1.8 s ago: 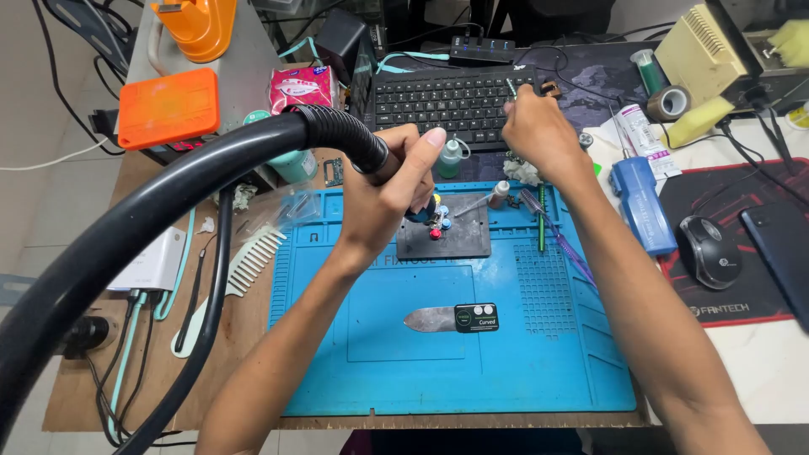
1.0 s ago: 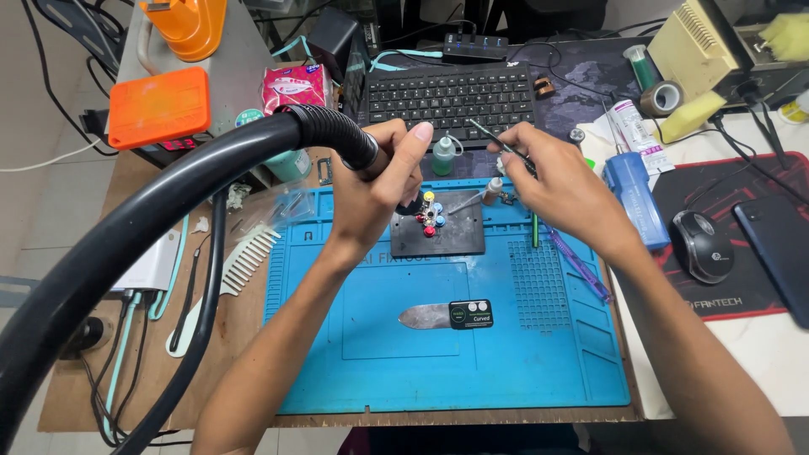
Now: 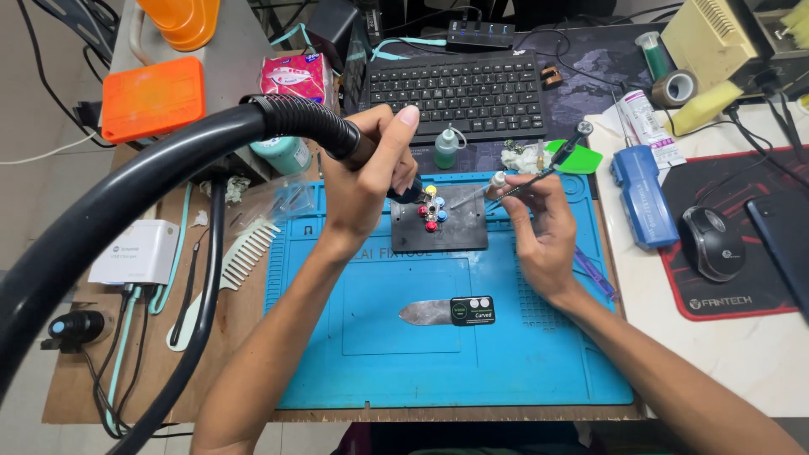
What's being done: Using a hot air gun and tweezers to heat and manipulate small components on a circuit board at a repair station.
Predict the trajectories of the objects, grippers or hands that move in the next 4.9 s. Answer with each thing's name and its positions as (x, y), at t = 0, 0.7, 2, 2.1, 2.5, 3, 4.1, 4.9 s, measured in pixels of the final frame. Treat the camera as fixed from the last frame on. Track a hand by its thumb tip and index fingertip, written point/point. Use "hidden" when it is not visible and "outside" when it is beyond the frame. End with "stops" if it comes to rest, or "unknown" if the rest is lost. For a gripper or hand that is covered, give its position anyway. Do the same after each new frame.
hot air gun with black hose: (360, 152) (375, 158) (365, 153) (362, 154) (362, 153) (359, 153) (368, 155) (372, 154)
metal tweezers: (518, 190) (503, 195) (504, 205) (503, 205) (503, 207) (511, 204) (509, 205) (489, 206)
left hand: (413, 111)/(400, 172) (433, 125)/(410, 183) (419, 114)/(407, 175) (414, 113)/(405, 174) (415, 112)/(406, 173) (411, 114)/(403, 175) (420, 118)/(409, 179) (419, 117)/(406, 180)
right hand: (508, 197)/(505, 178) (491, 199)/(495, 191) (487, 212)/(493, 203) (487, 211)/(492, 202) (489, 211)/(495, 201) (496, 208)/(500, 200) stops

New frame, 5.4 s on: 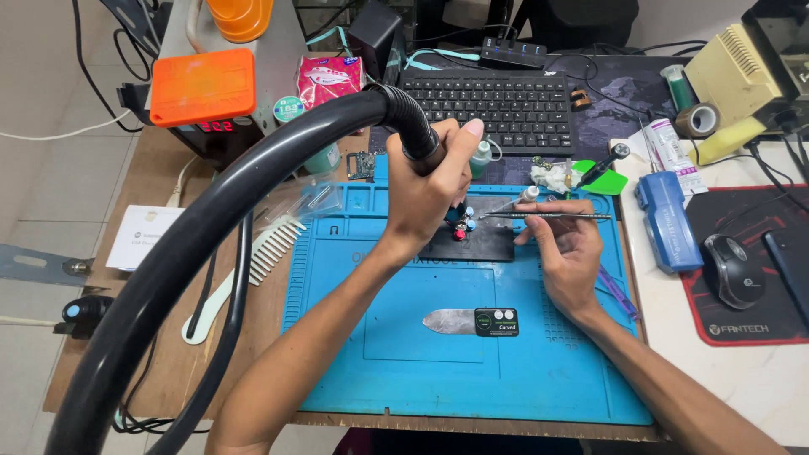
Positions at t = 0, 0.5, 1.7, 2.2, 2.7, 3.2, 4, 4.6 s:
hot air gun with black hose: (426, 157) (424, 158) (416, 153) (432, 168) (444, 180) (448, 177) (444, 176) (435, 175)
metal tweezers: (547, 215) (552, 211) (519, 209) (513, 225) (519, 236) stops
left hand: (478, 125)/(459, 182) (479, 123)/(460, 183) (470, 119)/(454, 181) (486, 132)/(468, 192) (500, 151)/(474, 199) (508, 151)/(481, 200) (505, 150)/(478, 200) (494, 145)/(469, 196)
right hand: (532, 215)/(537, 209) (543, 212)/(546, 202) (518, 234)/(521, 196) (528, 240)/(530, 229) (717, 278)/(749, 252) (706, 286)/(722, 247) (718, 286)/(727, 248) (704, 289)/(717, 251)

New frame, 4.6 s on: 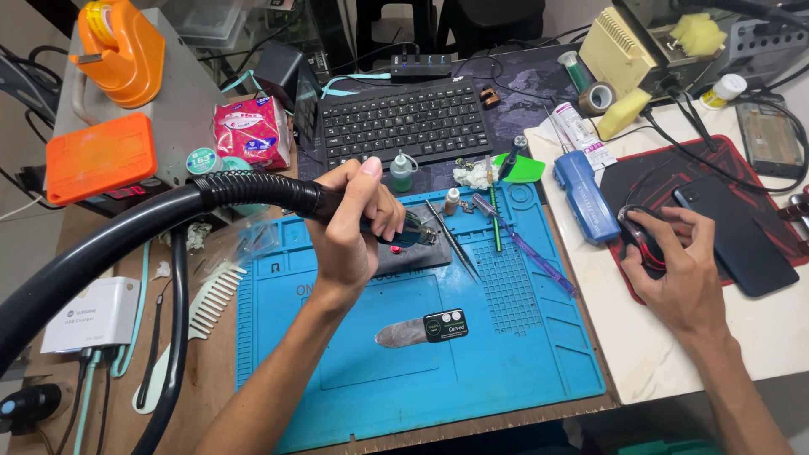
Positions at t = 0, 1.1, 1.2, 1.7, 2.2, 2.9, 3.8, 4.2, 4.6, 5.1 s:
hot air gun with black hose: (329, 203) (309, 201) (310, 200) (309, 200) (310, 199) (309, 194) (309, 195) (309, 196) (302, 194) (321, 189)
black computer mouse: (646, 236) (642, 239) (642, 239) (633, 246) (633, 248) (635, 244) (636, 243) (637, 242) (638, 241) (627, 241)
left hand: (377, 166)/(368, 216) (359, 161)/(350, 214) (359, 161)/(350, 214) (357, 160)/(348, 213) (359, 159)/(350, 212) (355, 154)/(347, 207) (355, 156)/(350, 208) (357, 156)/(352, 209) (351, 153)/(343, 205) (369, 150)/(364, 206)
right hand: (632, 253)/(634, 215) (634, 254)/(633, 216) (634, 255)/(633, 217) (626, 260)/(625, 221) (628, 259)/(623, 222) (626, 257)/(624, 221) (627, 256)/(625, 221) (630, 255)/(628, 221) (626, 253)/(632, 215) (495, 245)/(485, 231)

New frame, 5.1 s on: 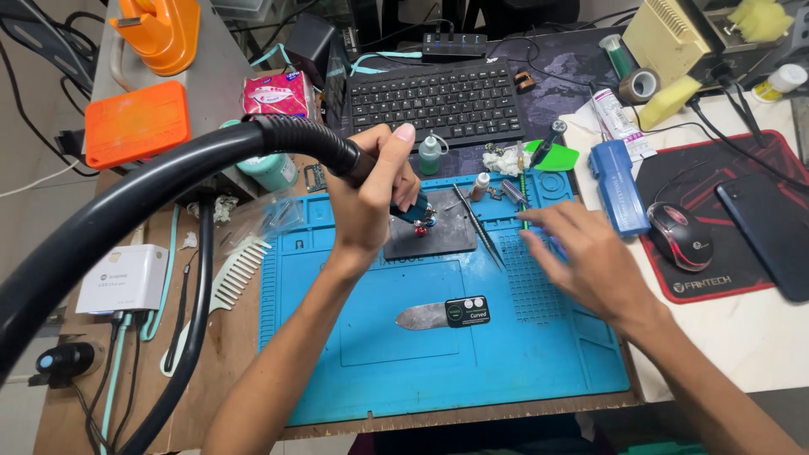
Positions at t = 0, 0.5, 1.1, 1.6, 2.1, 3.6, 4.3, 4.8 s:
hot air gun with black hose: (359, 166) (361, 160) (363, 159) (366, 162) (364, 161) (373, 168) stops
metal tweezers: (479, 225) (467, 214) (469, 187) (489, 197) stops
left hand: (410, 128)/(401, 186) (415, 128)/(396, 187) (416, 129)/(397, 187) (416, 128)/(398, 188) (416, 129)/(398, 187) (422, 135)/(403, 192) stops
right hand: (526, 234)/(516, 220) (481, 240)/(481, 204) (474, 201)/(471, 183) (483, 206)/(485, 189) (480, 207)/(490, 191) stops

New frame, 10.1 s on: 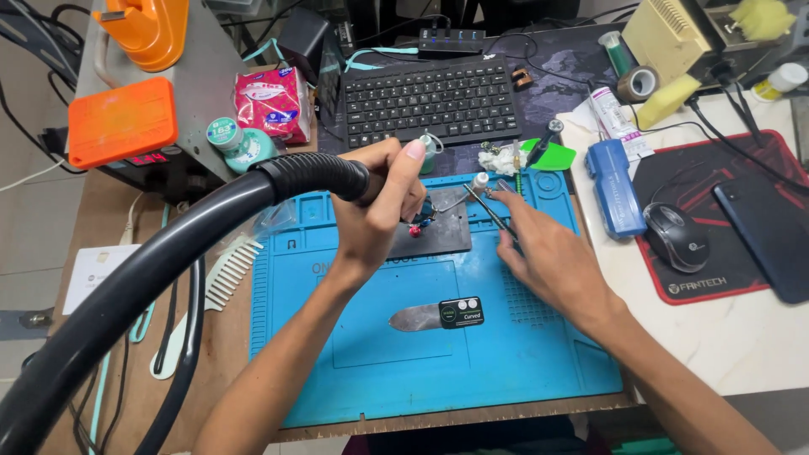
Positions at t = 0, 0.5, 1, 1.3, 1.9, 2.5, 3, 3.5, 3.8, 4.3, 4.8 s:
hot air gun with black hose: (368, 187) (382, 201) (407, 209) (407, 210) (410, 209) (410, 208) (408, 208) (408, 207) (402, 200) (395, 198) (364, 175)
metal tweezers: (490, 212) (494, 227) (494, 227) (494, 227) (494, 227) (494, 227) (494, 227) (494, 227) (494, 227) (477, 219) (474, 220)
black computer mouse: (676, 236) (676, 236) (676, 236) (680, 235) (707, 220) (710, 222) (712, 222) (713, 221) (699, 224) stops
left hand: (420, 142)/(410, 207) (436, 158)/(419, 223) (465, 176)/(443, 231) (463, 177)/(441, 229) (468, 178)/(444, 230) (466, 178)/(444, 229) (463, 175)/(440, 229) (462, 174)/(438, 227) (458, 167)/(433, 220) (453, 159)/(431, 221) (419, 139)/(400, 201)
right hand: (505, 236)/(493, 193) (537, 226)/(541, 198) (685, 236)/(710, 209) (655, 251)/(669, 213) (685, 234)/(693, 202) (685, 237)/(691, 204) (684, 236)/(692, 202) (682, 236)/(693, 202) (655, 229)/(671, 199) (501, 245)/(497, 226) (486, 238)/(484, 224)

